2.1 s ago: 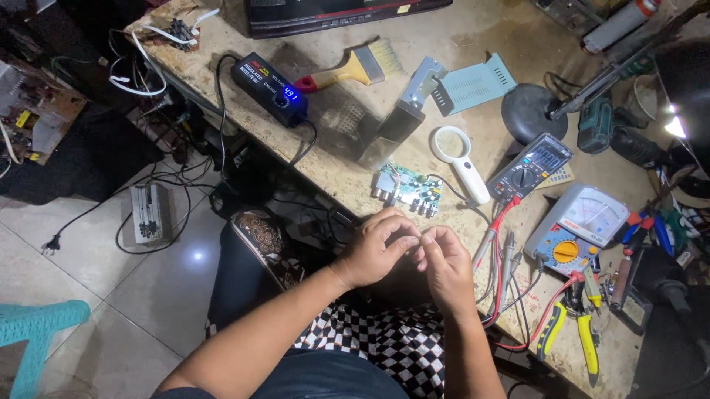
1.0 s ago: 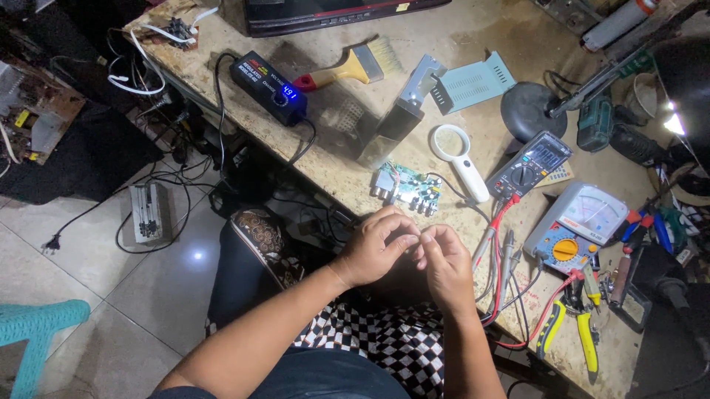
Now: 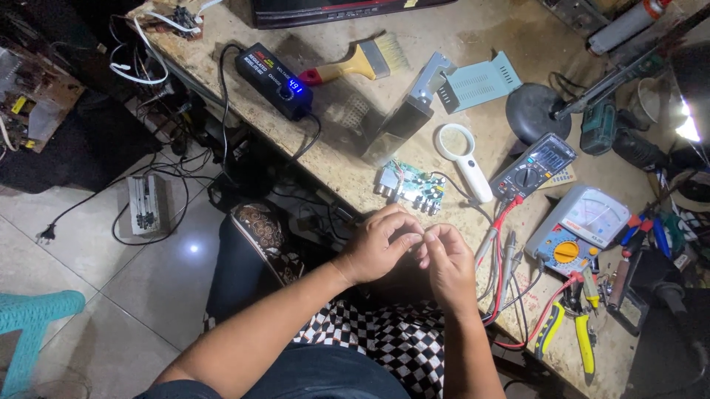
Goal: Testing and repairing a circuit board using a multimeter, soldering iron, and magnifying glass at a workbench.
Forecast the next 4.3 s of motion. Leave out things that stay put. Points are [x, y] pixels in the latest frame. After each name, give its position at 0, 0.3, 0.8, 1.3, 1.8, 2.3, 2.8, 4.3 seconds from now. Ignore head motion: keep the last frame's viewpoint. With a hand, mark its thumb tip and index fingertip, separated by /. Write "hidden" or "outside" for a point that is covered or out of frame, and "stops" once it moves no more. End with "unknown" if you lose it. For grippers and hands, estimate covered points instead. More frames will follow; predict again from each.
left hand: [419, 234]/[421, 229] [418, 235]/[420, 229] [419, 234]/[421, 229] [419, 234]/[420, 229] [419, 235]/[421, 229] [419, 235]/[421, 229] [396, 228]/[403, 220] [352, 156]/[377, 137]
right hand: [426, 234]/[423, 239] [427, 234]/[423, 238] [428, 234]/[423, 240] [428, 234]/[424, 239] [429, 234]/[425, 239] [430, 234]/[424, 238] [458, 238]/[448, 240] [392, 149]/[408, 143]

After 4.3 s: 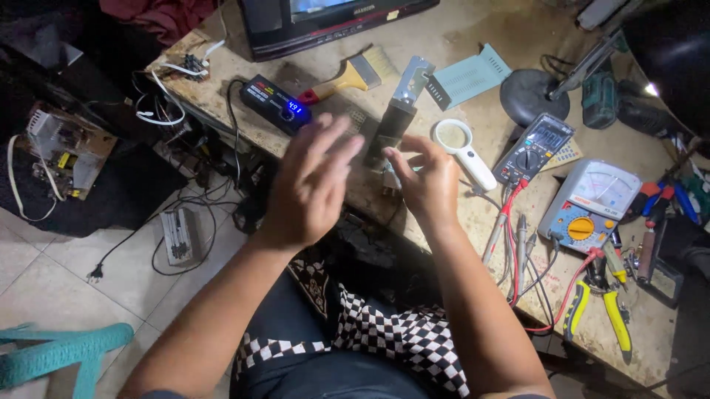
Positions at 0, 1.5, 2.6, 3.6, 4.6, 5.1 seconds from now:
black set-top box: [389, 132] [389, 132] [389, 132] [389, 117] [386, 123] [387, 117]
left hand: [344, 159]/[362, 138] [409, 125]/[408, 101] [407, 120]/[419, 77] [381, 149]/[377, 126] [387, 154]/[373, 150] [391, 142]/[414, 131]
right hand: [384, 150]/[400, 141] [406, 127]/[409, 128] [453, 183]/[463, 179] [389, 140]/[392, 93] [394, 131]/[390, 92] [420, 119]/[394, 98]

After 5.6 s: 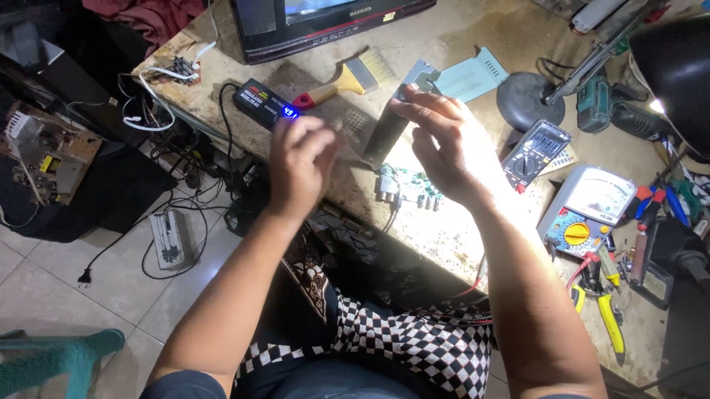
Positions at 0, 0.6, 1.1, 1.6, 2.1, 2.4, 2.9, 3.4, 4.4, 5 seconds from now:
black HDMI cable with plug: [397, 204] [397, 204] [397, 204] [397, 204] [397, 202] [401, 203] [398, 203] [394, 213] [359, 175] [358, 176]
left hand: [338, 138]/[333, 144] [393, 85]/[391, 81] [383, 66]/[373, 55] [379, 72]/[368, 65] [382, 194]/[392, 194] [391, 203]/[404, 190] [395, 200]/[407, 188] [391, 202]/[406, 190] [357, 186]/[356, 172] [348, 183]/[353, 173]
right hand: [425, 131]/[396, 108] [402, 120]/[417, 77] [409, 97]/[418, 80] [390, 120]/[393, 100] [395, 208]/[408, 204] [390, 207]/[405, 213] [397, 208]/[404, 218] [389, 221]/[397, 232] [389, 174]/[395, 155] [389, 167]/[390, 149]

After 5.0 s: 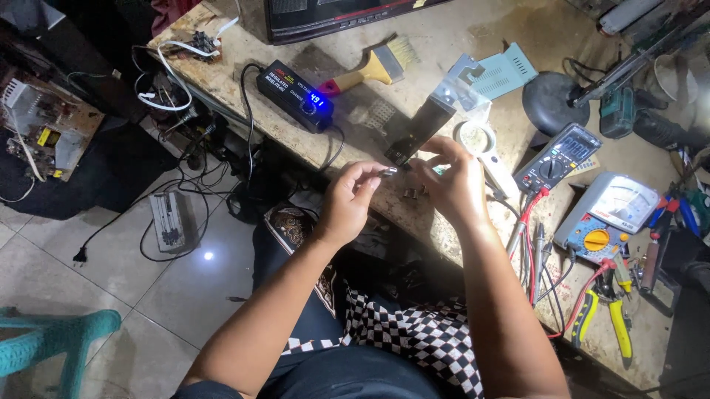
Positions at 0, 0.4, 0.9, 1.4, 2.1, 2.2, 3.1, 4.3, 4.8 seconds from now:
left hand: [375, 178]/[382, 168] [388, 170]/[385, 163] [388, 171]/[387, 165] [389, 168]/[388, 163] [390, 169]/[388, 166] [388, 169]/[387, 161] [385, 170]/[389, 171] [385, 173]/[389, 164] [391, 168]/[386, 165]
right hand: [419, 164]/[421, 145] [412, 156]/[417, 145] [410, 151]/[415, 147] stops

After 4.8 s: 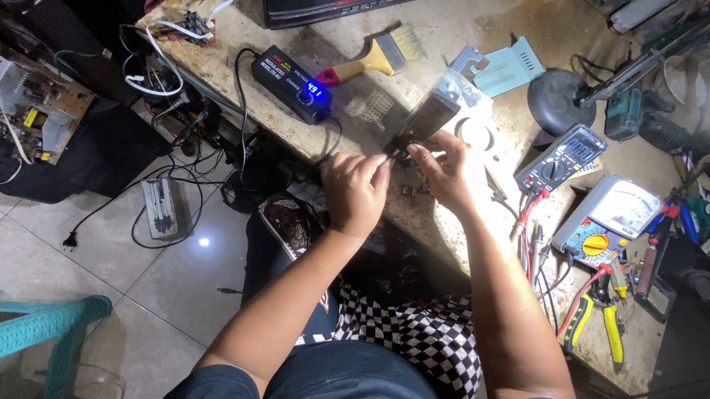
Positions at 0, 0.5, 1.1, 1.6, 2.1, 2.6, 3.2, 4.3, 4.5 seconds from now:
black set-top box: [424, 123] [423, 124] [425, 123] [433, 119] [453, 97] [450, 104] [450, 100] [435, 115] [423, 124]
black HDMI cable with plug: [392, 158] [391, 159] [395, 160] [384, 166] [403, 153] [406, 178] [407, 152] [404, 159] [398, 158]
left hand: [388, 164]/[383, 160] [384, 164]/[383, 160] [391, 162]/[388, 158] [382, 172]/[377, 165] [403, 164]/[398, 156] [406, 191]/[397, 180] [405, 160]/[397, 155] [398, 164]/[393, 164] [391, 167]/[388, 167]
right hand: [410, 146]/[414, 143] [411, 145]/[415, 142] [411, 147]/[413, 143] [416, 142]/[419, 139] [434, 129]/[436, 128] [432, 133]/[433, 134] [432, 132]/[432, 130] [415, 138]/[417, 136] [402, 145]/[407, 141]

